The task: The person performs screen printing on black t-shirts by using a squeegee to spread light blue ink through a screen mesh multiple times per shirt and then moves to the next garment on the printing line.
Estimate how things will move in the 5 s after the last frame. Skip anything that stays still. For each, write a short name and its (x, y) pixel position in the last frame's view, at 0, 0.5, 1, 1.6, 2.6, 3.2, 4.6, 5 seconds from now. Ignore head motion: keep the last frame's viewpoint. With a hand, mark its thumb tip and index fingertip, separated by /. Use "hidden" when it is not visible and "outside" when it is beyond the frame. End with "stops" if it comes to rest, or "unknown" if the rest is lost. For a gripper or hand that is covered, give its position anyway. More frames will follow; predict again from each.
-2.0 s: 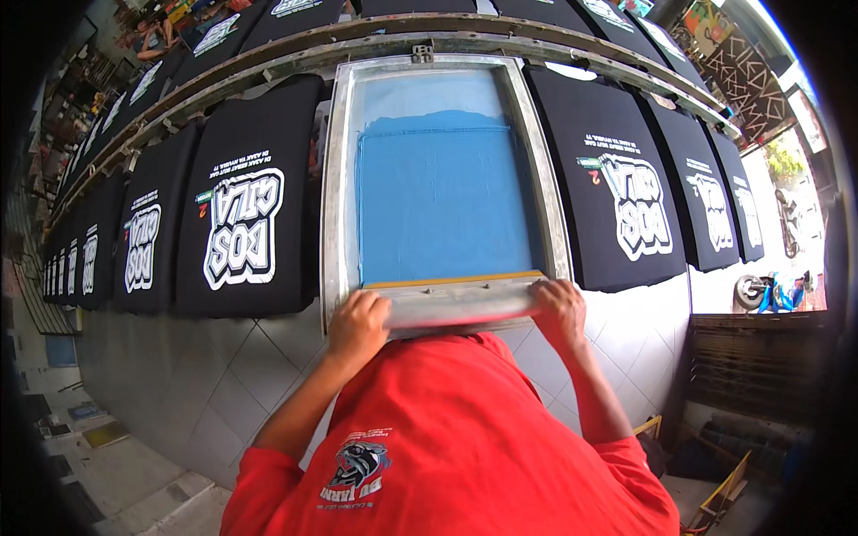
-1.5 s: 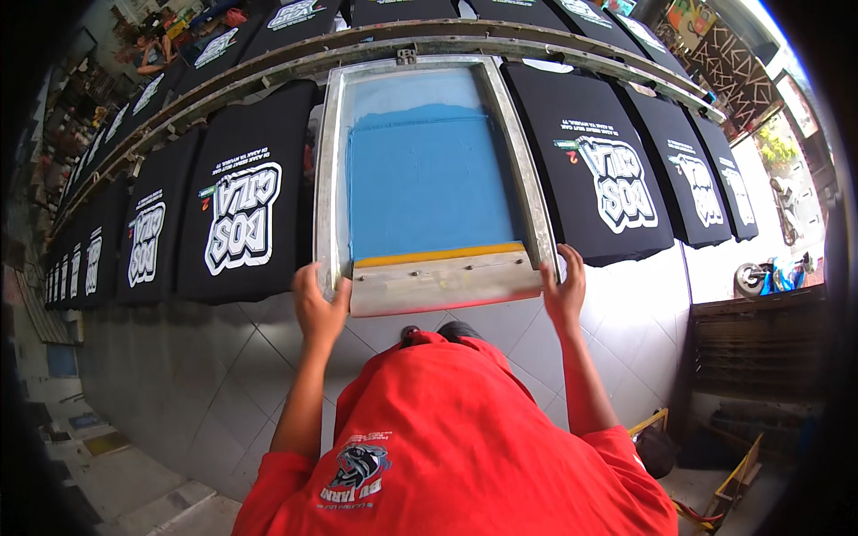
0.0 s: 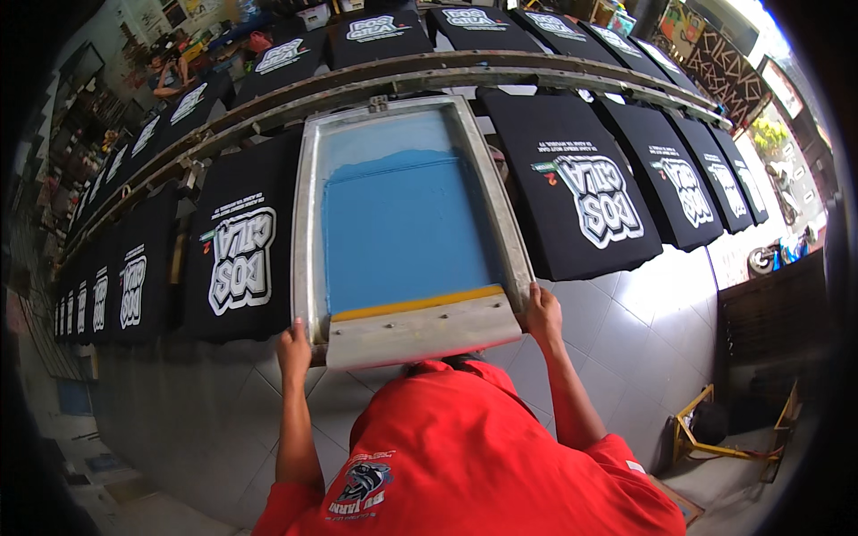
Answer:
aluminium screen printing frame: (405, 221) (416, 210) (414, 209) (407, 204) (404, 219) stops
metal squeegee with yellow blade: (422, 330) (422, 330) (422, 330) (422, 330) (422, 330) (421, 305) (415, 254) (420, 269)
left hand: (297, 317)/(300, 335) (316, 302)/(318, 317) (320, 301)/(319, 319) (311, 305)/(315, 309) (291, 324)/(285, 319) (350, 331)/(348, 309) (345, 268)/(339, 257) (348, 291)/(349, 275)
right hand: (533, 283)/(530, 298) (549, 258)/(545, 279) (541, 264)/(536, 279) (534, 278)/(522, 286) (521, 313)/(532, 289) (494, 308)/(491, 285) (488, 241)/(491, 227) (492, 258)/(488, 250)

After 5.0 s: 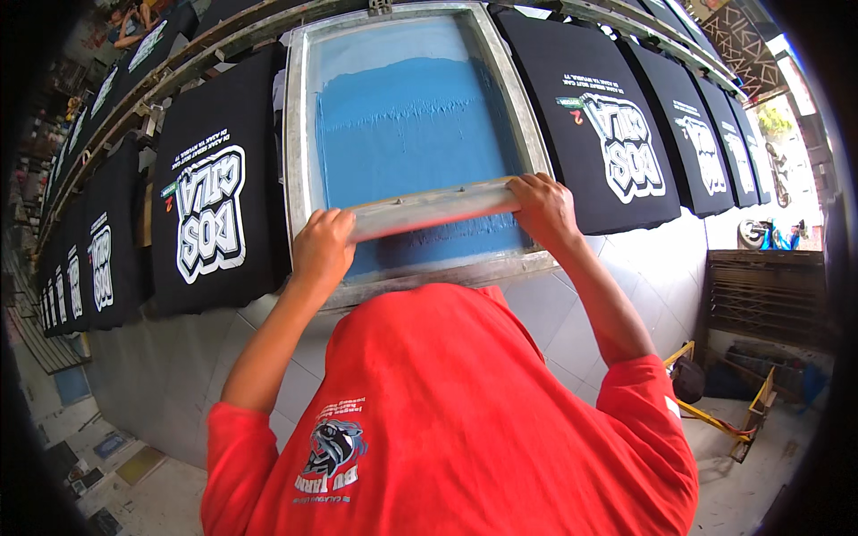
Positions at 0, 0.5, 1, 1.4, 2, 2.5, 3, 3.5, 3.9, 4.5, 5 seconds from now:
aluminium screen printing frame: (413, 145) (413, 145) (413, 145) (413, 145) (413, 145) (413, 145) (413, 145) (413, 145) (413, 145) (417, 138) (410, 126)
metal squeegee with yellow blade: (432, 210) (440, 266) (412, 143) (406, 74) (438, 266) (441, 266) (412, 137) (408, 72) (449, 261) (330, 269) (330, 269)
left hand: (349, 241)/(349, 222) (354, 294)/(360, 277) (339, 167)/(344, 154) (329, 97)/(324, 85) (356, 294)/(359, 276) (355, 293)/(362, 275) (338, 161)/(345, 147) (327, 98)/(323, 85) (362, 291)/(369, 272) (338, 279)/(311, 264) (285, 251)/(287, 268)
right hand: (519, 203)/(516, 195) (529, 258)/(522, 247) (495, 142)/(488, 127) (484, 79)/(490, 63) (526, 259)/(518, 248) (529, 260)/(523, 251) (493, 135)/(487, 120) (491, 79)/(500, 64) (532, 253)/(528, 242) (546, 250)/(561, 232) (569, 203)/(558, 222)

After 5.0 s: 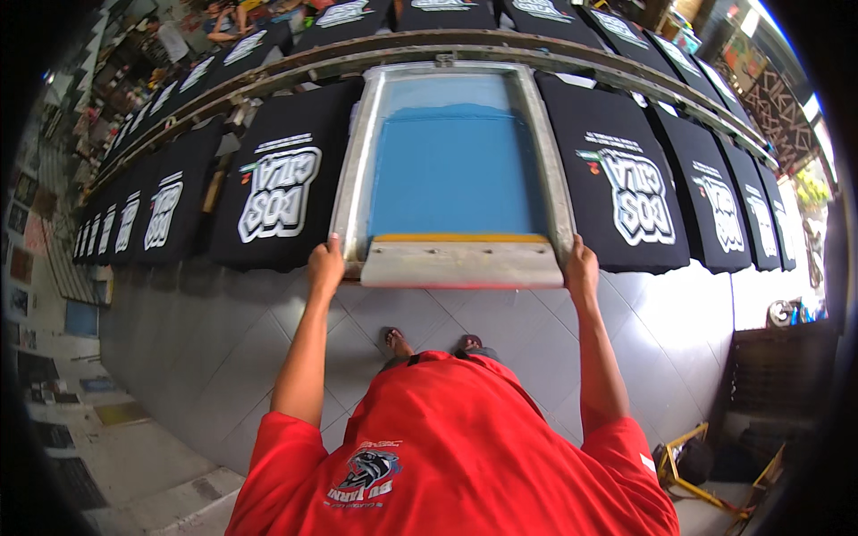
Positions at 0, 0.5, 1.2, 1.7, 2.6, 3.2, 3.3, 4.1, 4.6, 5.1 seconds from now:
aluminium screen printing frame: (456, 163) (355, 177) (314, 188) (316, 185) (323, 184) (323, 182) (322, 183) (322, 183) (326, 184) (303, 186)
metal squeegee with yellow blade: (461, 263) (461, 263) (461, 263) (461, 263) (461, 263) (461, 263) (461, 263) (461, 263) (304, 270) (299, 270)
left hand: (333, 234)/(330, 252) (230, 256)/(240, 263) (206, 250)/(213, 262) (207, 250)/(214, 262) (214, 246)/(219, 261) (216, 257)/(224, 257) (216, 256)/(222, 257) (212, 259)/(221, 258) (217, 255)/(224, 257) (206, 247)/(199, 227)
right hand: (576, 236)/(567, 256) (451, 257)/(452, 264) (357, 253)/(366, 267) (363, 246)/(371, 264) (375, 251)/(375, 262) (370, 262)/(372, 262) (372, 262)/(372, 262) (313, 304)/(317, 274) (302, 280)/(301, 258) (300, 258)/(306, 233)

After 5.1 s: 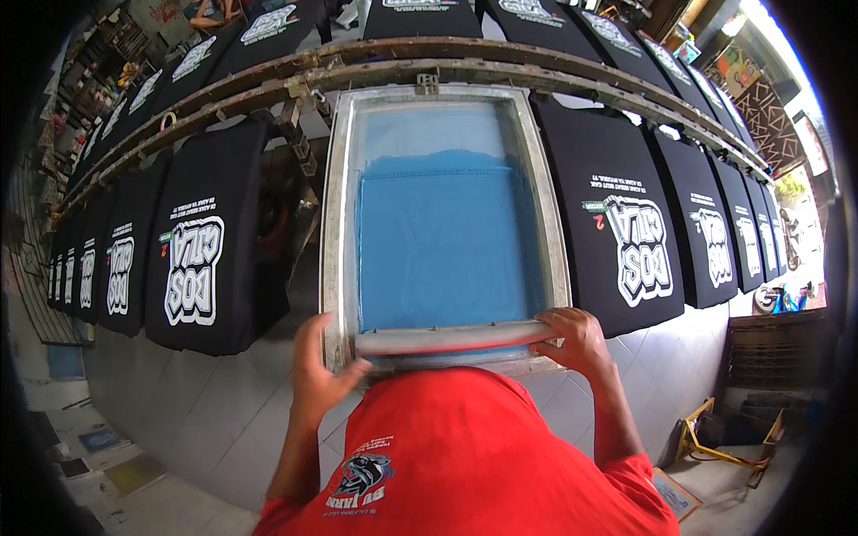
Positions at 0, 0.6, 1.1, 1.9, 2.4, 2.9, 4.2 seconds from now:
metal squeegee with yellow blade: (456, 339) (445, 164) (441, 186) (457, 317) (454, 364) (444, 250) (454, 357)
left hand: (355, 350)/(334, 320) (364, 179)/(367, 163) (362, 197)/(365, 181) (369, 329)/(373, 312) (370, 381)/(382, 365) (370, 264)/(376, 253) (377, 365)/(385, 356)
right hand: (535, 347)/(540, 317) (519, 175)/(518, 160) (510, 193)/(512, 180) (534, 316)/(536, 303) (538, 363)/(531, 352) (524, 258)/(516, 244) (535, 354)/(532, 348)

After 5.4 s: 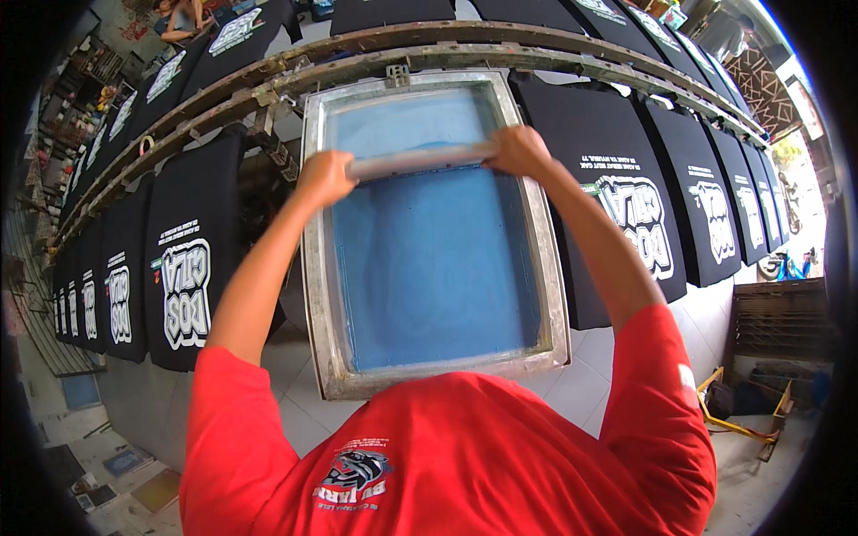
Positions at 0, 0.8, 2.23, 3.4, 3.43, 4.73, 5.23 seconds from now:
aluminium screen printing frame: (429, 228) (429, 228) (315, 284) (186, 288) (186, 286) (194, 258) (194, 258)
metal squeegee with yellow blade: (422, 161) (454, 355) (194, 374) stops
left hand: (350, 185)/(348, 172) (386, 389)/(385, 373) (223, 391)/(233, 387) (145, 357)/(156, 364) (144, 355)/(155, 362) (273, 440)/(279, 428) (406, 407)/(410, 399)
right hand: (491, 169)/(496, 151) (529, 359)/(529, 348) (467, 373)/(468, 369) (267, 362)/(279, 369) (266, 360)/(279, 368) (396, 413)/(396, 417) (499, 444)/(498, 449)

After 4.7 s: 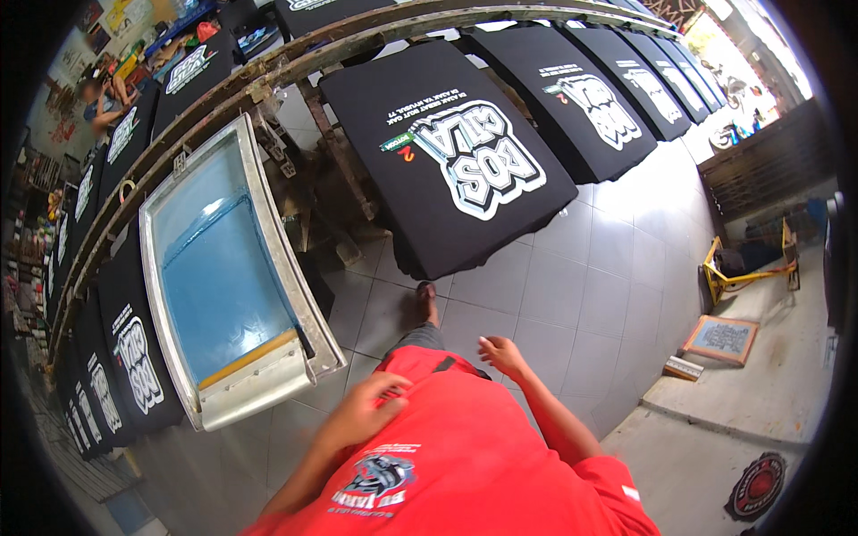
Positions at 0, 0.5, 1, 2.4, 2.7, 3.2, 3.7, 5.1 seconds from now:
left hand: (389, 395)/(388, 381) (512, 275)/(506, 278) (556, 251)/(546, 251) (626, 211)/(613, 215) (636, 199)/(628, 203) (644, 193)/(636, 196) (675, 177)/(666, 182) (690, 224)/(685, 226)
right hand: (480, 337)/(478, 347) (572, 343)/(574, 350) (583, 268)/(583, 274) (613, 223)/(613, 228) (617, 228)/(619, 233) (632, 226)/(631, 231) (658, 204)/(658, 209) (641, 207)/(639, 208)

